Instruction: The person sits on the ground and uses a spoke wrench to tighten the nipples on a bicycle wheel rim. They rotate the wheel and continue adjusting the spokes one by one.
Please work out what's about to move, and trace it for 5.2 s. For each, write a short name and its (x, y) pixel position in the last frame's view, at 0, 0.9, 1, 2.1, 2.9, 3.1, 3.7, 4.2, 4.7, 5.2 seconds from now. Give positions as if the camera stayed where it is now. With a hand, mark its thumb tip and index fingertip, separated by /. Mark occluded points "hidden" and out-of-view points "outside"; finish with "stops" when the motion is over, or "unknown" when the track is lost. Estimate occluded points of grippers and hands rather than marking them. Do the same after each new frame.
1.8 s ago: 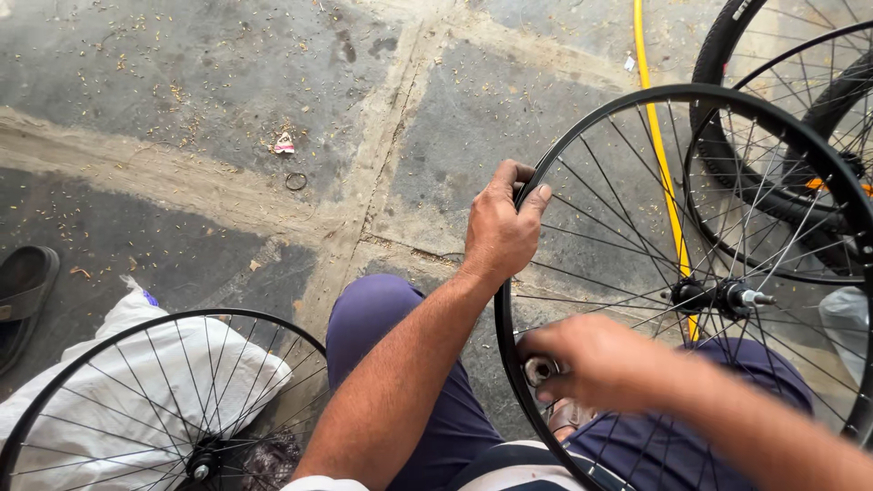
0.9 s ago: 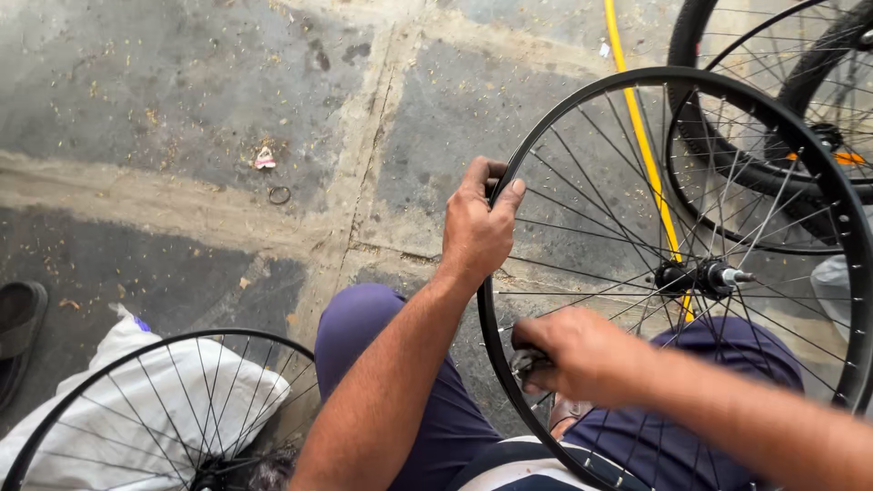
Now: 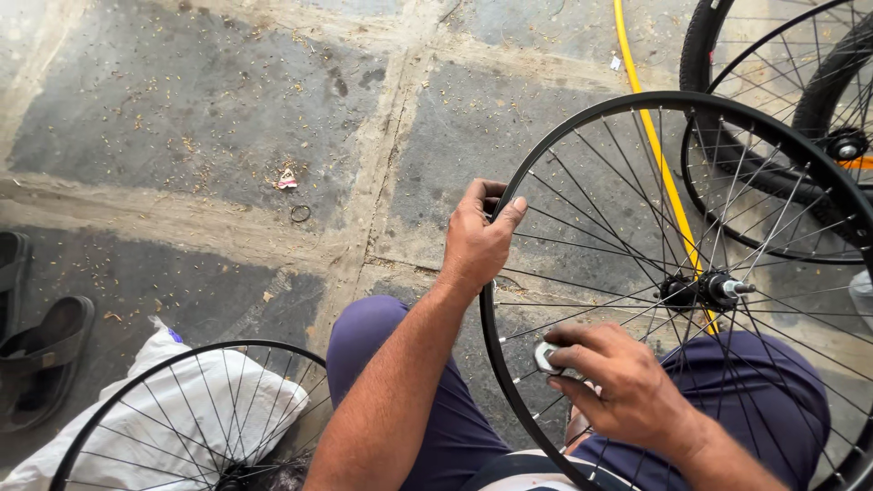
round metal spoke wrench: (548, 357) (527, 354) (528, 354) (533, 355) (537, 357) (547, 363) (538, 358) (535, 380) (531, 400) (562, 366)
left hand: (520, 201)/(508, 198) (517, 193)/(511, 177) (517, 193)/(512, 177) (518, 189)/(513, 175) (522, 188)/(515, 174) (519, 189)/(512, 176) (522, 191)/(516, 179) (518, 193)/(514, 180) (517, 175)/(513, 162) (504, 181)/(506, 194)
right hand: (556, 386)/(555, 362) (532, 366)/(523, 346) (533, 364)/(524, 345) (541, 371)/(542, 345) (544, 383)/(546, 359) (544, 368)/(543, 339) (537, 386)/(518, 328) (532, 373)/(530, 353) (556, 418)/(554, 403) (572, 390)/(565, 367)

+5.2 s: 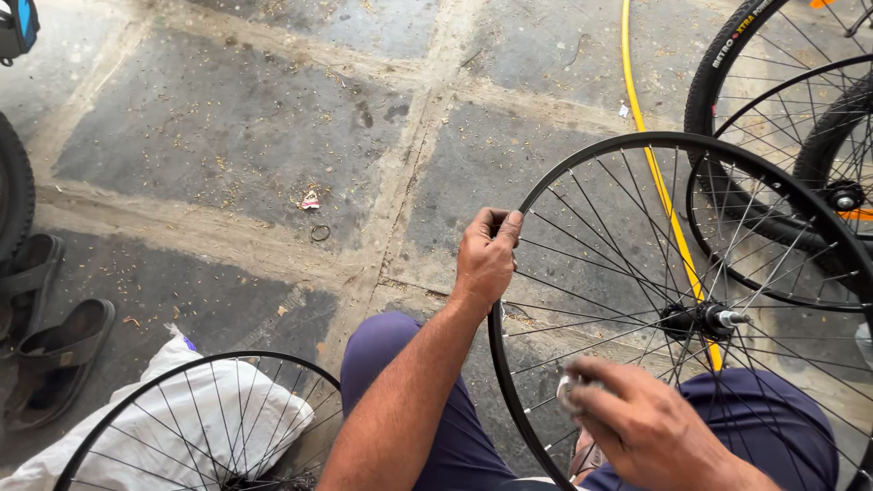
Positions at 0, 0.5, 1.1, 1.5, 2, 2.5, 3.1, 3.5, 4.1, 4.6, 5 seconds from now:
black spoked bicycle wheel without tire: (697, 321) (696, 321) (696, 323) (698, 322) (699, 322) (695, 322) (689, 327) (694, 320) (658, 200) (682, 252) (686, 320)
round metal spoke wrench: (569, 393) (521, 370) (529, 380) (532, 377) (529, 375) (528, 373) (523, 398) (557, 407) hidden hidden (514, 363)
left hand: (518, 212)/(518, 224) (505, 209)/(509, 235) (510, 212)/(511, 239) (513, 211)/(513, 237) (515, 211)/(514, 235) (515, 211)/(512, 235) (518, 203)/(514, 209) (526, 218)/(521, 204) (532, 186)/(524, 175) (520, 211)/(514, 201) (512, 217)/(516, 211)
right hand: (578, 418)/(572, 394) (530, 378)/(524, 362) (533, 395)/(534, 362) (535, 394)/(537, 364) (533, 395)/(530, 359) (528, 400)/(531, 374) (528, 415)/(529, 398) (561, 423)/(556, 400) unknown

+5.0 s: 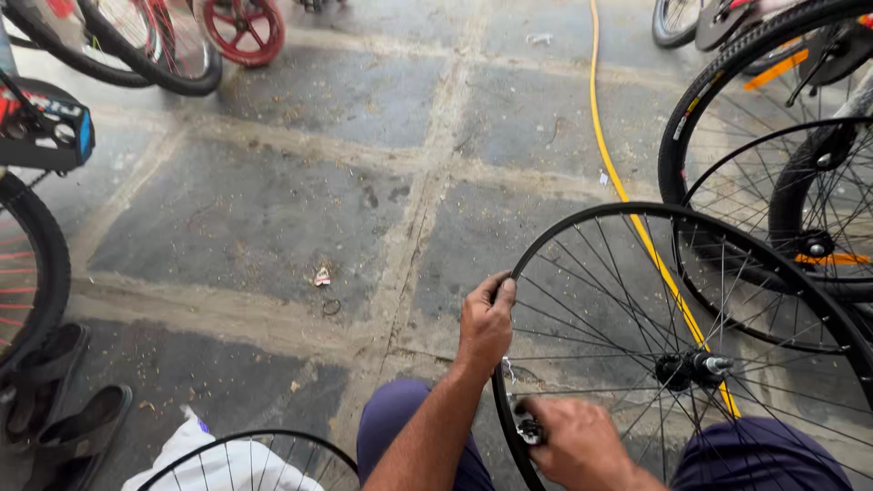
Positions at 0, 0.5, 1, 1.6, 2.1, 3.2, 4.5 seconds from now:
round metal spoke wrench: (528, 427) (537, 432) (540, 432) (538, 437) (540, 438) (534, 443) (543, 450)
left hand: (511, 281)/(515, 275) (510, 281)/(516, 276) (512, 281)/(516, 274) (512, 281)/(514, 274) (516, 282)/(517, 278) (504, 277)/(516, 293) (529, 289)/(528, 272)
right hand: (537, 436)/(535, 404) (535, 450)/(531, 411) (537, 457)/(524, 411) (533, 458)/(515, 414) (543, 465)/(524, 410) (541, 442)/(533, 419) (551, 460)/(567, 447)

